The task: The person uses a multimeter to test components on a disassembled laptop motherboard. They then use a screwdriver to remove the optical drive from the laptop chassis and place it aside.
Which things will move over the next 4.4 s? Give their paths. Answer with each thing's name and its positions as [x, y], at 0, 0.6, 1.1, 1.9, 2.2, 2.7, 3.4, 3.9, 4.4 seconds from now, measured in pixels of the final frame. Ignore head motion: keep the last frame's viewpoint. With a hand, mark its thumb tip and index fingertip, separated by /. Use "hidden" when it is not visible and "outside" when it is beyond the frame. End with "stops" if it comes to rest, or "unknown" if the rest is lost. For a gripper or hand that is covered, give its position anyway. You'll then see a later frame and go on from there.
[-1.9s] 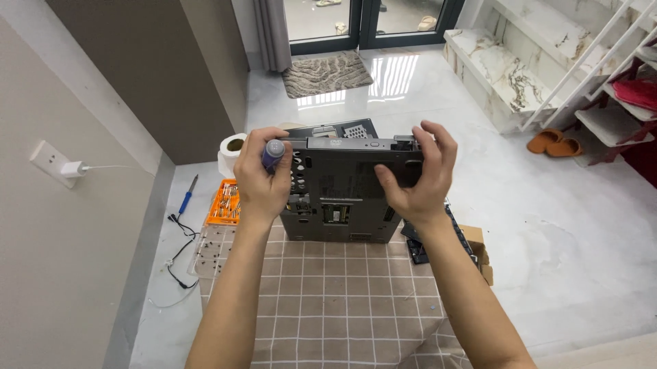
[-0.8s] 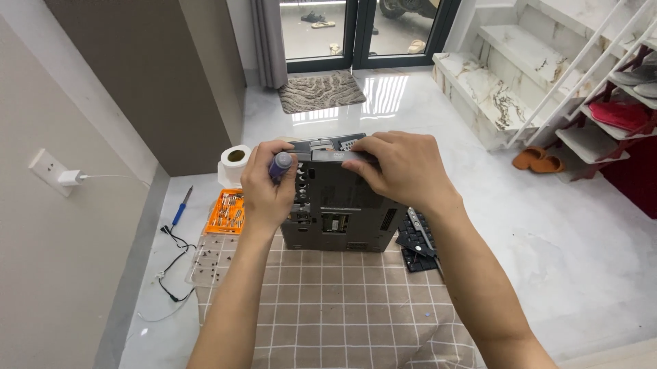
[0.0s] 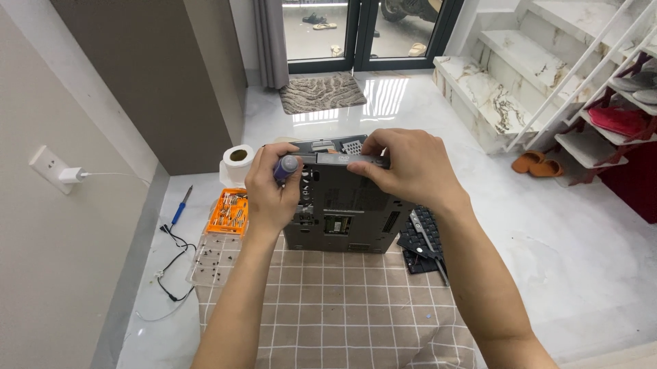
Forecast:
gray DVD optical drive: [344, 160] [345, 163] [358, 163] [365, 160] [360, 162] [353, 161] [351, 160] stops
right hand: [350, 166]/[365, 154] [365, 161]/[372, 159] [391, 165]/[400, 154] [395, 170]/[403, 162] [386, 162]/[388, 160] [375, 162]/[375, 156] [368, 161]/[370, 155] [368, 159]/[372, 155] [368, 156]/[372, 149]

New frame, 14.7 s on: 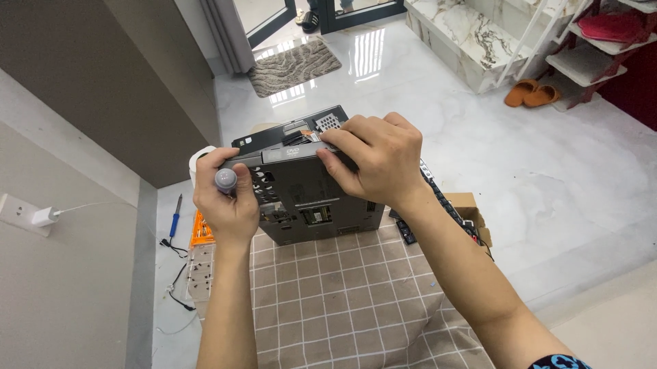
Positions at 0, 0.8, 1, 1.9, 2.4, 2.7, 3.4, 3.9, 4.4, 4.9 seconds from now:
dark gray laptop base chassis: [310, 194] [310, 191] [312, 191] [312, 191] [310, 191] [309, 195] [295, 194] [304, 189] [314, 193] [314, 198]

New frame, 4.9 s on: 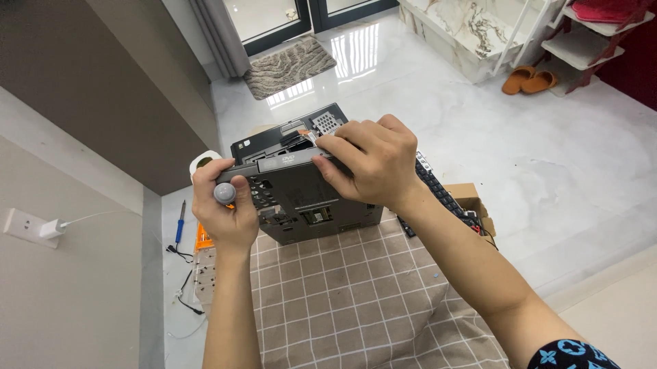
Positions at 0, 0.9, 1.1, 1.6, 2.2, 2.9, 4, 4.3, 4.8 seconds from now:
dark gray laptop base chassis: [309, 196] [306, 197] [306, 202] [304, 196] [313, 189] [320, 197] [325, 263] [326, 265] [327, 268]
blue and gray screwdriver: [225, 194] [225, 198] [224, 209] [222, 189] [226, 186] [227, 198] [235, 345] outside outside
gray DVD optical drive: [295, 159] [294, 162] [294, 171] [292, 158] [310, 151] [313, 161] [335, 266] [339, 268] [342, 271]
left hand: [236, 173]/[229, 161] [235, 177]/[228, 163] [235, 186]/[228, 171] [233, 171]/[228, 156] [236, 169]/[233, 155] [240, 178]/[237, 164] [253, 320]/[250, 290] outside outside/[244, 362]
right hand: [315, 155]/[318, 143] [316, 157]/[316, 144] [316, 169]/[318, 154] [312, 160]/[313, 143] [399, 162]/[373, 145] [403, 177]/[367, 172] [394, 279]/[398, 240] [393, 282]/[399, 247] [402, 293]/[403, 252]

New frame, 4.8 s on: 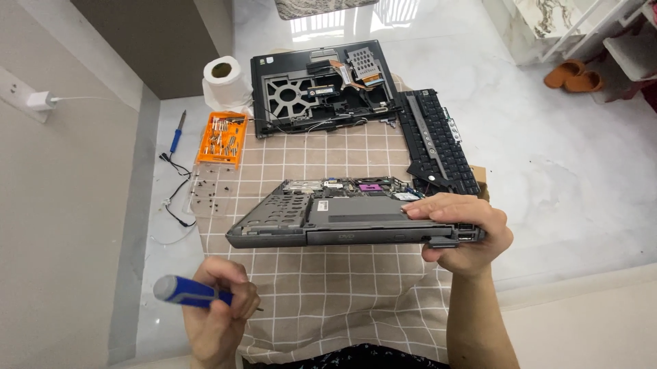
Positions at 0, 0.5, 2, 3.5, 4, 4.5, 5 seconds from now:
dark gray laptop base chassis: [349, 213] [352, 210] [350, 172] [344, 141] [326, 128] [322, 133] [317, 138]
blue and gray screwdriver: [203, 295] [432, 299] [88, 368] [270, 134] [237, 112] [232, 125] [227, 140]
gray DVD optical drive: [364, 219] [362, 210] [298, 260] [625, 133] [515, 251] [475, 209] [480, 191]
left hand: [222, 304]/[242, 285] [437, 246]/[425, 232] [116, 265]/[126, 231] [317, 133]/[283, 106] [282, 122]/[265, 90] unknown
right hand: [427, 256]/[436, 216] [427, 248]/[444, 209] [412, 176]/[412, 180] [596, 180]/[610, 166] [524, 250]/[530, 247] [485, 216]/[488, 224] [492, 217]/[491, 214]

